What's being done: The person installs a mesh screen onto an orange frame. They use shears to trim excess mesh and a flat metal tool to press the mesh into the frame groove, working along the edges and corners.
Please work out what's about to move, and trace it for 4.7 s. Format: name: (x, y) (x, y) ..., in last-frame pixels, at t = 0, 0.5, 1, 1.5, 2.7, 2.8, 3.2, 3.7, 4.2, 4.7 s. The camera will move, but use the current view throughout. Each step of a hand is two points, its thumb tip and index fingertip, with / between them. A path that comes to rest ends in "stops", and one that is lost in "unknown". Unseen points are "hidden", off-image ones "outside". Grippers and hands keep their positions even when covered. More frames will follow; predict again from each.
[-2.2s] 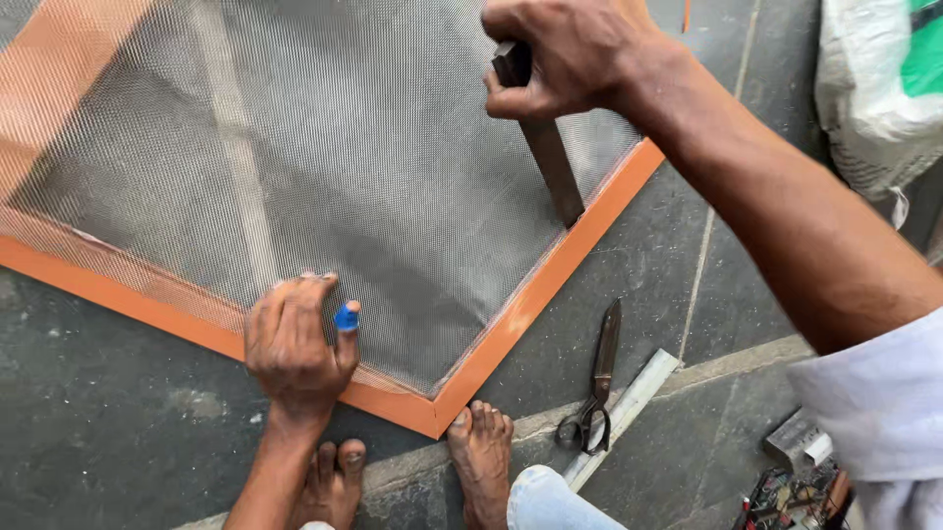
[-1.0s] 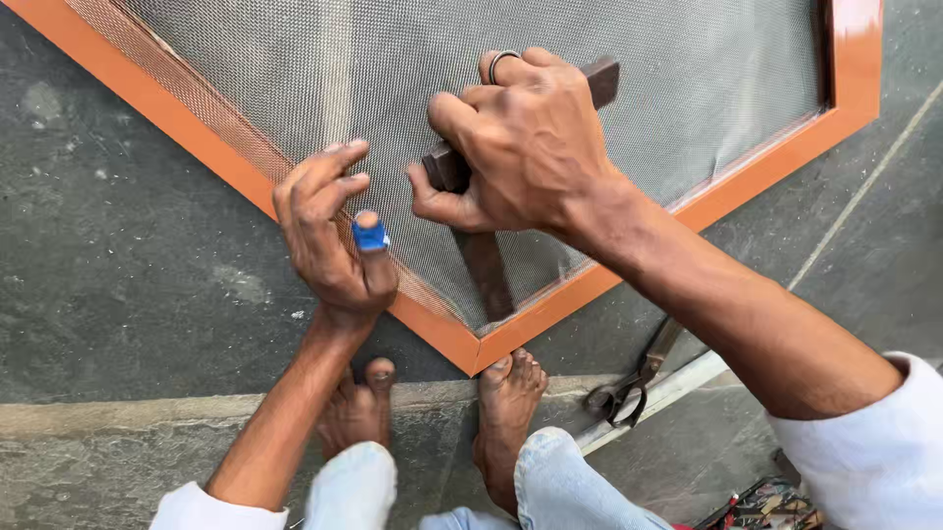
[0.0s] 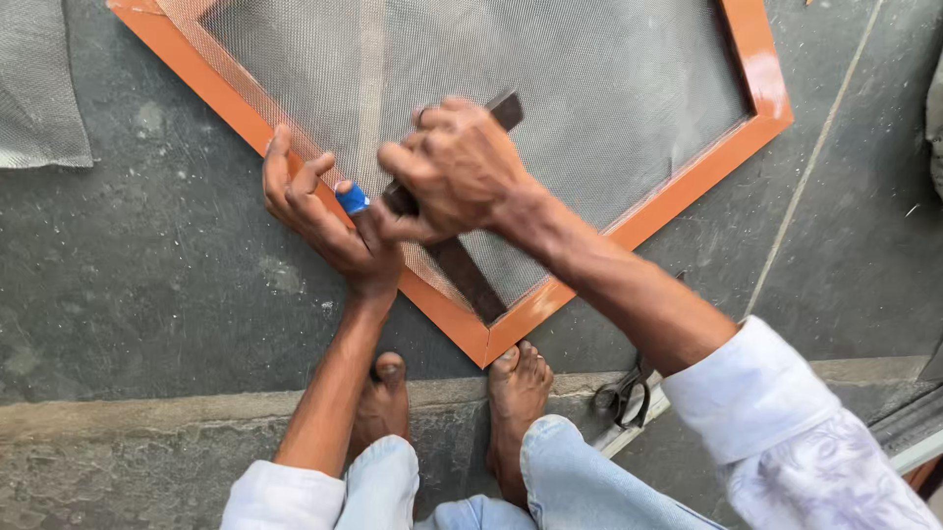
orange frame with mesh screen: (464, 81) (446, 95) (450, 102) (463, 74) (477, 50) (483, 41) (488, 30) outside (517, 45) outside
dark metal try square: (446, 258) (461, 228) (542, 183) (658, 92) (750, 31) (785, 13) outside (853, 225) stops
left hand: (344, 183)/(331, 158) (345, 174)/(333, 153) (363, 169)/(350, 148) (358, 156)/(340, 137) (357, 146)/(338, 132) (360, 142)/(340, 128) (345, 144)/(315, 121) (281, 129)/(270, 110) (283, 170)/(290, 158) outside
right hand: (376, 202)/(423, 171) (413, 164)/(457, 143) (508, 108)/(558, 94) (586, 32)/(623, 25) (485, 353)/(492, 343) (489, 328)/(499, 319) outside/(918, 188) (882, 108)/(825, 132) (787, 100)/(815, 83) (708, 162)/(696, 195)

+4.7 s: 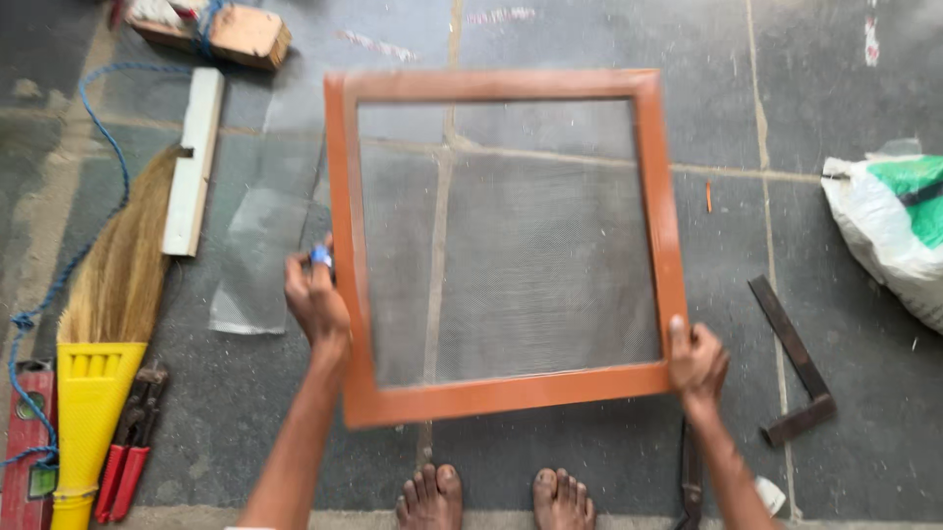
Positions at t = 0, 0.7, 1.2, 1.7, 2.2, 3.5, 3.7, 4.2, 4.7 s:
orange frame with mesh screen: (505, 243) (485, 261) (494, 279) stops
left hand: (322, 252)/(328, 261) (471, 335)/(457, 295) (499, 362)/(488, 306) (480, 349)/(460, 292) (455, 348)/(433, 294) (503, 332)/(481, 282) (496, 335)/(475, 284) (493, 337)/(474, 287) (481, 341)/(465, 287)
right hand: (673, 319)/(681, 346) (543, 368)/(580, 320) (506, 360)/(537, 304) (525, 365)/(554, 308) (528, 370)/(561, 311) (487, 358)/(528, 299) (508, 362)/(551, 301) (529, 371)/(571, 309) (539, 371)/(580, 310)

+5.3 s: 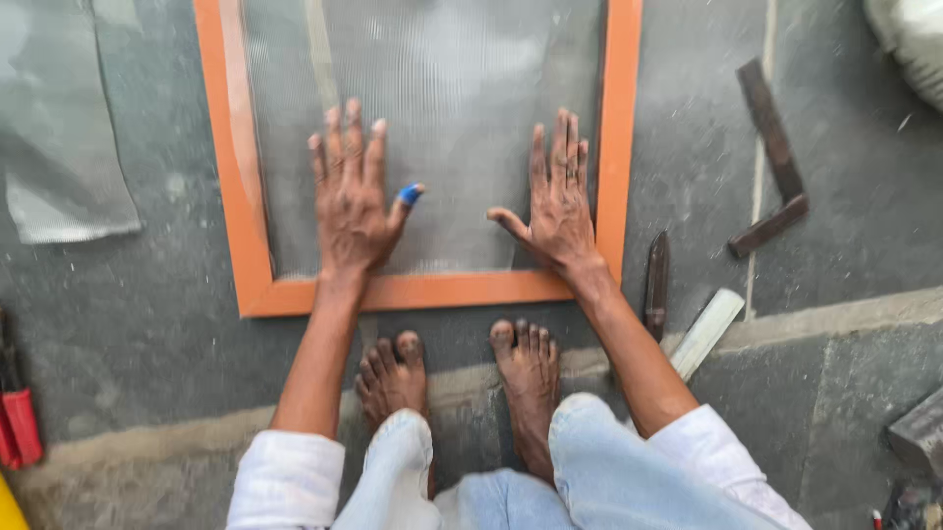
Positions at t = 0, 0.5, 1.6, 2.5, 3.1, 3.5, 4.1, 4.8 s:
orange frame with mesh screen: (424, 103) (424, 103) (424, 103) (424, 103) (424, 103) (424, 103) (484, 89) (506, 73)
dark metal try square: (781, 159) (781, 159) (781, 159) (781, 159) (781, 159) (781, 159) (781, 159) (824, 152)
left hand: (425, 185)/(377, 120) (437, 198)/(401, 126) (439, 269)/(409, 244) (421, 271)/(393, 282) (423, 273)/(396, 284) (422, 276)/(396, 280) (445, 266)/(425, 277) (467, 271)/(458, 263)
right hand: (486, 212)/(539, 127) (474, 217)/(519, 131) (521, 283)/(539, 231) (481, 274)/(493, 227) (491, 279)/(506, 219) (493, 280)/(506, 213) (530, 298)/(542, 255) (811, 190)/(868, 196)

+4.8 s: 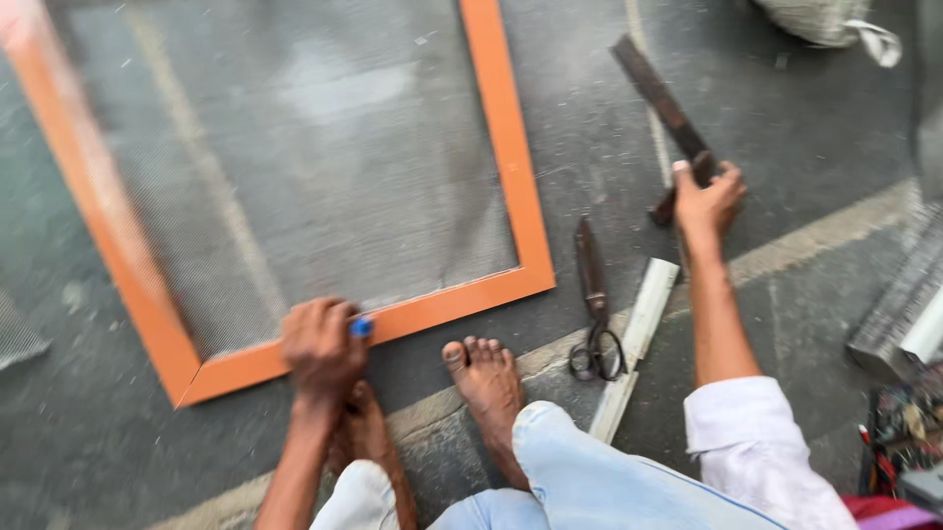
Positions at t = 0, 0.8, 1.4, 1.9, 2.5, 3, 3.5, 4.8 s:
orange frame with mesh screen: (295, 140) (273, 148) (307, 171) (301, 160) (297, 156) (301, 170) (294, 181) (308, 204)
dark metal try square: (678, 130) (658, 116) (533, 141) (523, 199) (444, 197) (414, 202) (334, 191) (341, 212)
left hand: (363, 315)/(352, 309) (400, 325)/(382, 295) (394, 325)/(371, 318) (399, 321)/(376, 311) (406, 318)/(381, 313) (411, 322)/(386, 308) (399, 319)/(376, 313) (359, 303)/(347, 304)
right hand: (679, 164)/(728, 160) (696, 157)/(699, 157) (584, 158)/(585, 169) (565, 193)/(575, 187) (506, 182)/(512, 166) (478, 190)/(483, 169) (401, 183)/(407, 148) (394, 197)/(426, 165)

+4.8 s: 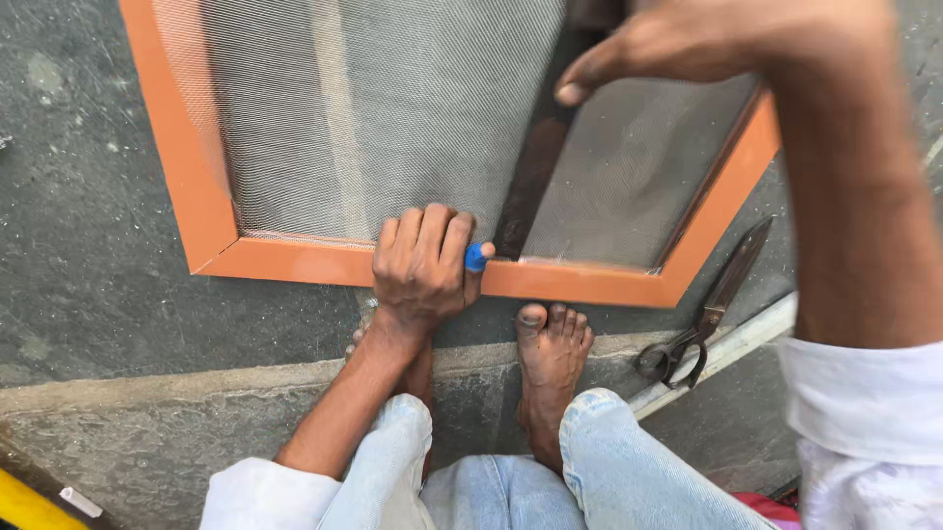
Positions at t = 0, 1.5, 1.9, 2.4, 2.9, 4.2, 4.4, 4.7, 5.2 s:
orange frame with mesh screen: (471, 74) (479, 77) (481, 60) (474, 77) (478, 63) (497, 84) (475, 78) (475, 84) (471, 89)
dark metal try square: (545, 132) (526, 139) (622, 178) (575, 161) (593, 170) (412, 192) (557, 190) (611, 201) (523, 157)
left hand: (490, 244)/(462, 225) (479, 249)/(454, 238) (472, 246)/(446, 248) (467, 246)/(441, 251) (457, 251)/(436, 256) (407, 256)/(390, 252) (402, 254)/(387, 254) (408, 251)/(387, 257) (413, 247)/(387, 257)
right hand: (573, 93)/(637, 57) (539, 108)/(579, 66) (664, 161)/(707, 138) (605, 150)/(655, 92) (622, 147)/(657, 120) (419, 190)/(407, 114) (576, 178)/(618, 140) (637, 195)/(690, 165) (535, 138)/(578, 68)

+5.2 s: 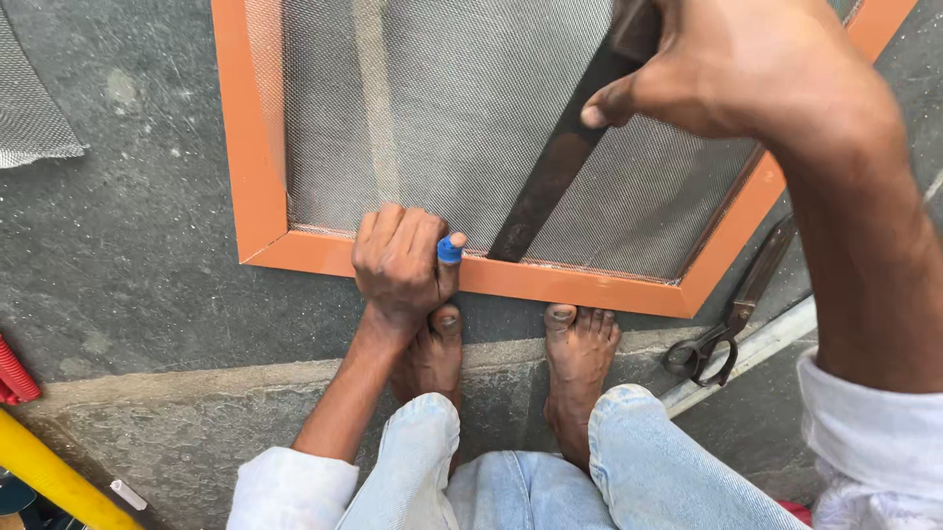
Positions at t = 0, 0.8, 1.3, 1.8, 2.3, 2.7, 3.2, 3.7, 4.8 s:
dark metal try square: (572, 144) (645, 190) (535, 181) (627, 198) (605, 177) (607, 179) (555, 142) (467, 113) (598, 136)
left hand: (463, 230)/(435, 241) (454, 229)/(429, 240) (443, 229)/(425, 236) (435, 247)/(421, 249) (411, 242)/(408, 240) (408, 240)/(411, 237) (406, 240)/(407, 238) (390, 235)/(394, 229) (400, 231)/(397, 225)
right hand: (585, 125)/(629, 59) (680, 182)/(731, 168) (555, 154)/(584, 100) (663, 192)/(697, 188) (638, 159)/(680, 153) (644, 160)/(688, 155) (586, 132)/(649, 80) (489, 70)/(528, 26) (634, 125)/(692, 95)

